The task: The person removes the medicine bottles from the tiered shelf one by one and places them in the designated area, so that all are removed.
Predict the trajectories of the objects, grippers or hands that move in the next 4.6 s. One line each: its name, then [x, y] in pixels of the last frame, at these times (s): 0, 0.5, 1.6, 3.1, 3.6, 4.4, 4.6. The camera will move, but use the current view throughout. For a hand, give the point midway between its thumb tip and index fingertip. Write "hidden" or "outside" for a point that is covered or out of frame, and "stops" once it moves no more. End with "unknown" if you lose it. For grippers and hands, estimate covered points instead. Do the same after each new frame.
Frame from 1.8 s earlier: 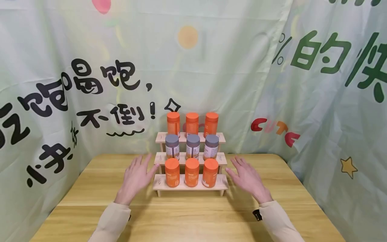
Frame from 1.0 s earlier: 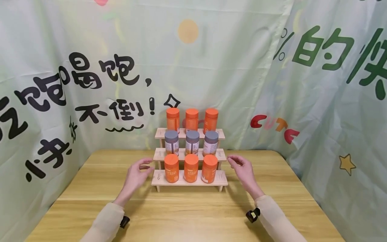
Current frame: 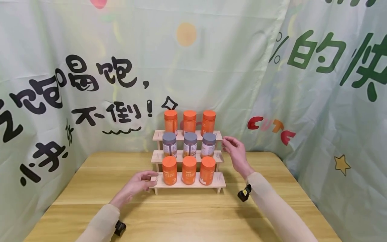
orange medicine bottle: [209, 122] [209, 122] [208, 122] [227, 131] [234, 133] [233, 153] [233, 157]
right hand: [226, 139] [224, 127] [212, 116] [232, 123] [240, 126] [237, 147] [235, 152]

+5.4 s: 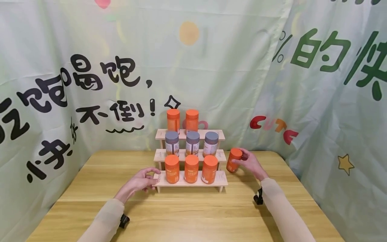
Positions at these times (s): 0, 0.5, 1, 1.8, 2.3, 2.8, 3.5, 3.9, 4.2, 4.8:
right hand: [238, 154] [238, 155] [238, 154] [242, 145] [236, 134] [220, 123] [201, 111] [197, 113] [195, 115] [194, 117]

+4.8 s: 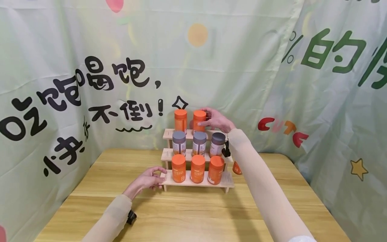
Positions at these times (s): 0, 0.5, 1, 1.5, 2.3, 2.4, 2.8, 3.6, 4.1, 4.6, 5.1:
orange medicine bottle: [200, 122] [209, 117] [225, 117] [238, 126] [250, 135] [251, 136] [256, 140] [259, 150] [259, 156] [257, 163] [257, 164]
right hand: [201, 117] [212, 111] [229, 110] [242, 118] [256, 128] [257, 129] [261, 132] [265, 143] [263, 150] [262, 157] [261, 159]

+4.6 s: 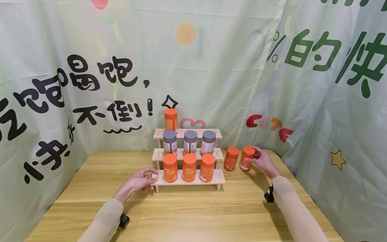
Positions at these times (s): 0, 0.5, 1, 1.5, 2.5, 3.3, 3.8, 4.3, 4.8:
right hand: [251, 153] [250, 155] [251, 155] [252, 155] [254, 152] [256, 143] [243, 138] [228, 130] [216, 125]

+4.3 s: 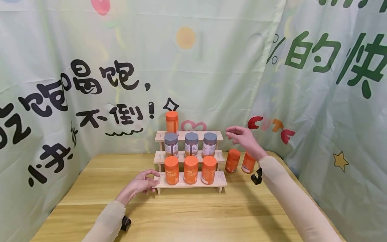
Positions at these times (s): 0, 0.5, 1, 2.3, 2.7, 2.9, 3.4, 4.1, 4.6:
orange medicine bottle: [172, 123] [172, 123] [172, 123] [172, 123] [172, 123] [172, 123] [173, 122] [179, 116] [191, 116]
right hand: [229, 132] [217, 126] [204, 124] [176, 115] [173, 116] [173, 116] [174, 115] [181, 106] [194, 105]

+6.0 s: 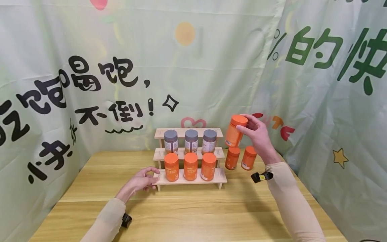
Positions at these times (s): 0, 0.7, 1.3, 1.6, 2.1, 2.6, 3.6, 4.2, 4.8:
orange medicine bottle: [236, 131] [251, 141] [261, 148] [266, 151] [268, 155] [269, 158] [266, 158] stops
right hand: [242, 121] [257, 132] [268, 139] [274, 143] [276, 147] stops

